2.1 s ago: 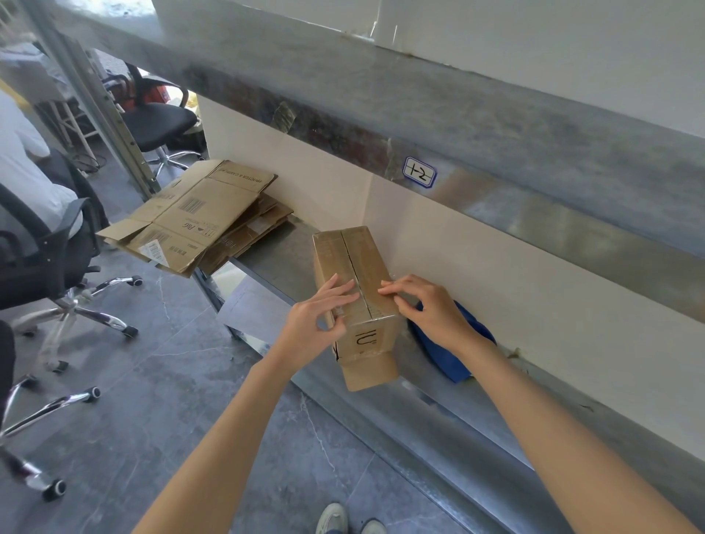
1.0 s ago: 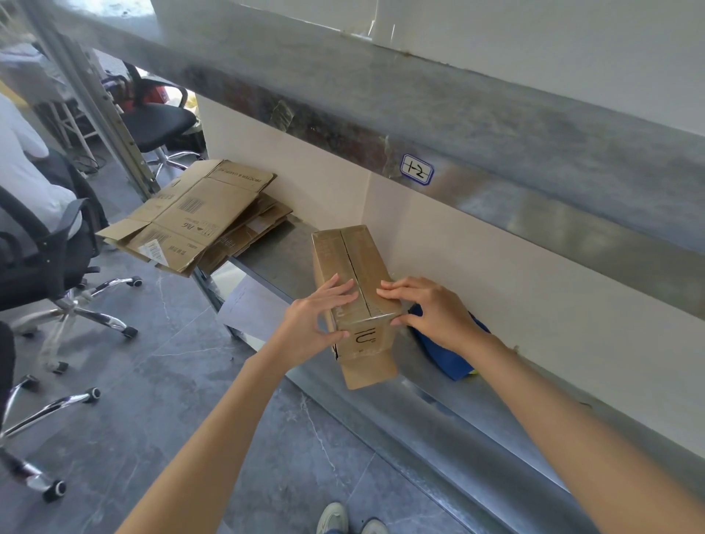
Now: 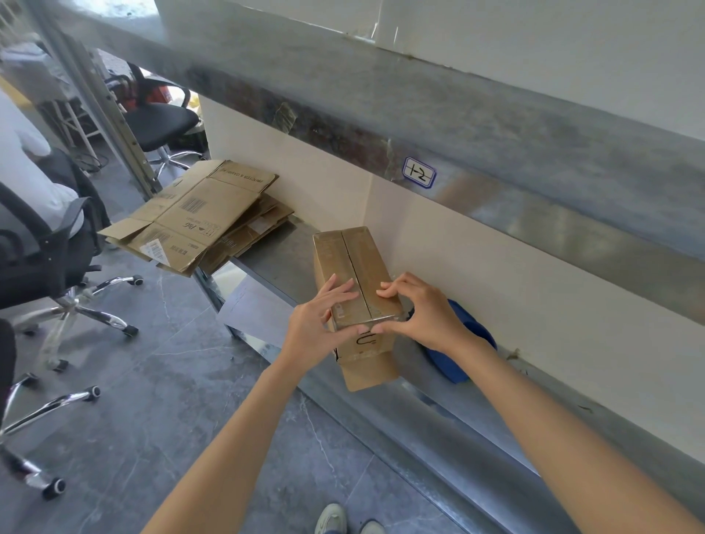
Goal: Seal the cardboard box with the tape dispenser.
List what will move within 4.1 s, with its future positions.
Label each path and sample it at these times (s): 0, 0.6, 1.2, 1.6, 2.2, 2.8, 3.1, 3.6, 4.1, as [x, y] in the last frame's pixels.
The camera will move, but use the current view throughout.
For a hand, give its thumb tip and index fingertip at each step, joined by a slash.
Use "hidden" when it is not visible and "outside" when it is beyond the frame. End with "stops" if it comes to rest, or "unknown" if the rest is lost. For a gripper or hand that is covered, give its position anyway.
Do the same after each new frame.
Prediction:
small cardboard box: [357, 299] [356, 300] [356, 301] [357, 300] [357, 299] [356, 301] [356, 300] [345, 293] [348, 285]
left hand: [367, 324]/[358, 291] [354, 313]/[358, 292] [357, 314]/[355, 288] [356, 314]/[355, 289] [360, 333]/[355, 287] [366, 324]/[353, 287] [367, 324]/[353, 287] [346, 333]/[349, 286] [357, 318]/[355, 277]
right hand: [371, 328]/[377, 294] [373, 314]/[380, 296] [383, 305]/[379, 293] [394, 295]/[380, 289] [387, 325]/[379, 291] [381, 328]/[379, 291] [377, 323]/[379, 294] [384, 309]/[381, 276] [385, 303]/[391, 267]

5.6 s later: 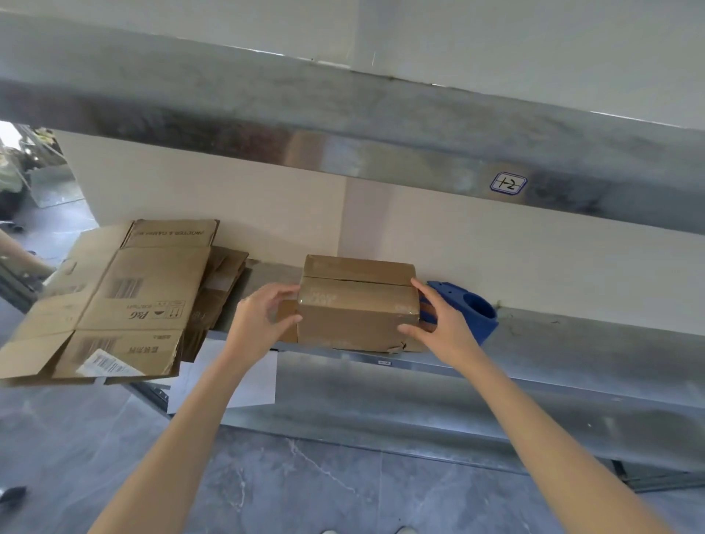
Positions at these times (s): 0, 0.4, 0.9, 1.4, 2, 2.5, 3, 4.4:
left hand: [305, 317]/[301, 285] [345, 312]/[318, 250] [347, 314]/[318, 257] [347, 314]/[321, 258] [348, 315]/[315, 258] [349, 316]/[320, 261] [325, 338]/[295, 279] [310, 326]/[290, 293]
right hand: [396, 327]/[411, 280] [373, 322]/[396, 261] [372, 318]/[400, 261] [373, 318]/[403, 260] [373, 320]/[405, 263] [374, 319]/[407, 262] [389, 337]/[422, 281] [399, 330]/[414, 288]

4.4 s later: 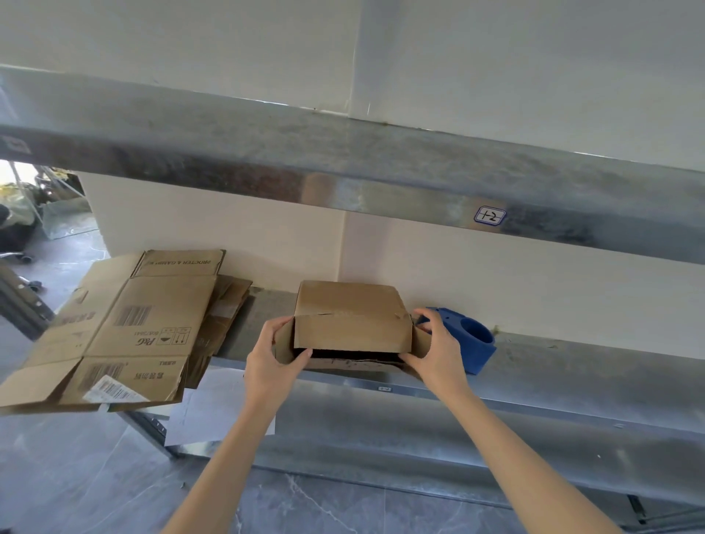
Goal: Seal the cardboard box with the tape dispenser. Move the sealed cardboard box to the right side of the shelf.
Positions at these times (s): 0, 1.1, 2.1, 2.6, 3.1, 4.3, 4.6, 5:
small cardboard box: [351, 327] [349, 330] [348, 320] [391, 288] [631, 323] outside outside outside
left hand: [311, 351]/[292, 319] [326, 377]/[288, 310] [315, 324]/[292, 288] [354, 281]/[329, 243] [580, 303]/[552, 255] outside outside outside
right hand: [398, 355]/[411, 313] [391, 321]/[406, 313] [387, 323]/[408, 293] [437, 292]/[459, 263] [704, 333]/outside outside outside outside

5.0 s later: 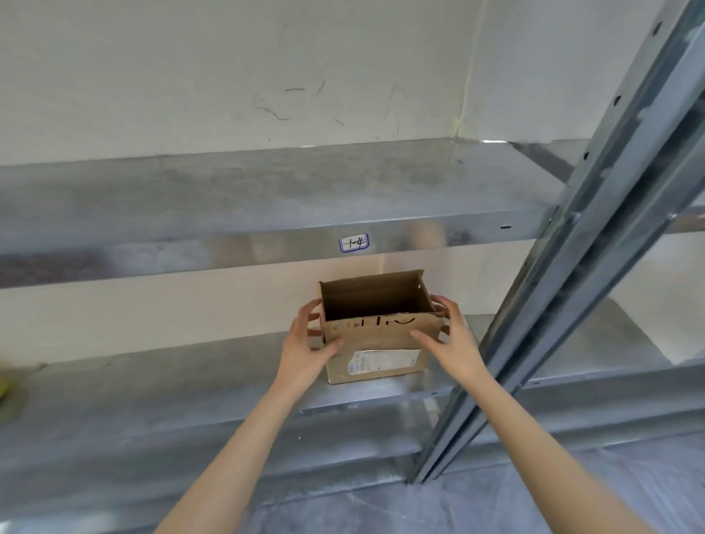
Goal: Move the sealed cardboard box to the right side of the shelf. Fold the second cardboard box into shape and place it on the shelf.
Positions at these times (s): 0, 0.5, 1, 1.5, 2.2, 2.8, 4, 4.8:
small cardboard box: [377, 327] [400, 323] [417, 319] [417, 319] hidden hidden hidden hidden
left hand: [343, 340]/[321, 300] [368, 335]/[348, 296] [262, 328]/[246, 294] outside outside outside outside outside
right hand: [410, 332]/[431, 296] [419, 301]/[429, 268] [313, 287]/[317, 259] [16, 351]/[30, 313] outside outside outside outside

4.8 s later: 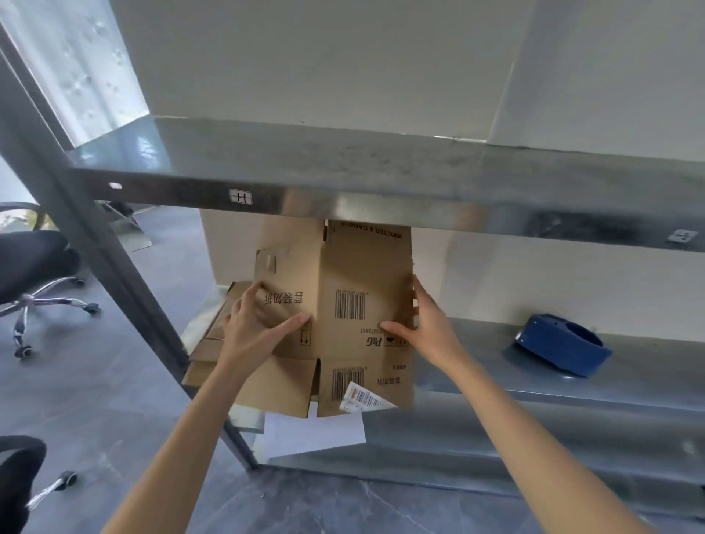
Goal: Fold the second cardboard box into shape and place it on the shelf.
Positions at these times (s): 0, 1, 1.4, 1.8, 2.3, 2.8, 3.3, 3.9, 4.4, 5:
P&G cardboard box: [331, 319] [511, 319] [523, 321] [521, 326] [509, 325] [517, 339] [492, 329] [480, 341] stops
left hand: [307, 315]/[268, 284] [507, 366]/[457, 291] [482, 331]/[461, 273] [496, 331]/[487, 292] [483, 307]/[460, 267] [490, 325]/[469, 246] [467, 314]/[467, 277] [451, 322]/[446, 296] [445, 314]/[443, 293] [476, 317]/[474, 300]
right hand: [378, 323]/[408, 271] [529, 350]/[556, 308] [564, 338]/[573, 294] [566, 331]/[554, 298] [542, 312]/[571, 266] [550, 319]/[587, 259] [532, 312]/[528, 282] [510, 313]/[505, 301] [509, 309]/[503, 302] [492, 315]/[486, 297]

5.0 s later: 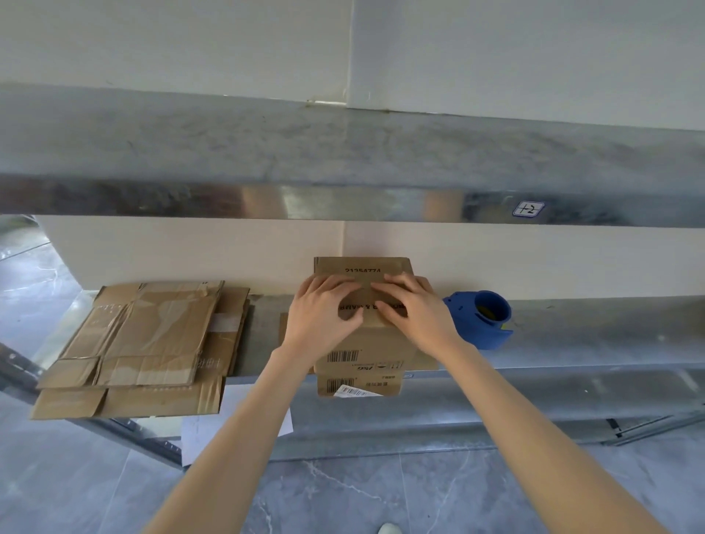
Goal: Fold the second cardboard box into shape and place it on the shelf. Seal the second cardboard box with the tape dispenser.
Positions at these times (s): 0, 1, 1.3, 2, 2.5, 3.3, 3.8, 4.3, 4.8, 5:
P&G cardboard box: [361, 327] [386, 323] [390, 321] [387, 318] [374, 320] [356, 326] [359, 324] [365, 323] stops
blue tape dispenser: [479, 319] [470, 319] [469, 317] [466, 306] [426, 258] [360, 276] [366, 272] [395, 274] [404, 287] [398, 287]
left hand: [359, 306]/[359, 286] [355, 303]/[360, 288] [342, 306]/[349, 289] [330, 306]/[335, 283] [332, 305]/[331, 284] [311, 279]/[322, 250] [303, 275]/[317, 262] [298, 274]/[294, 249] [321, 302]/[308, 257] [323, 303]/[306, 258]
right hand: [378, 301]/[375, 281] [471, 334]/[460, 293] [471, 334]/[458, 291] [466, 326]/[456, 282] [419, 273]/[423, 231] [359, 301]/[341, 258] [366, 294]/[346, 250] [398, 294]/[379, 248] [395, 297]/[377, 255] [388, 294]/[371, 258]

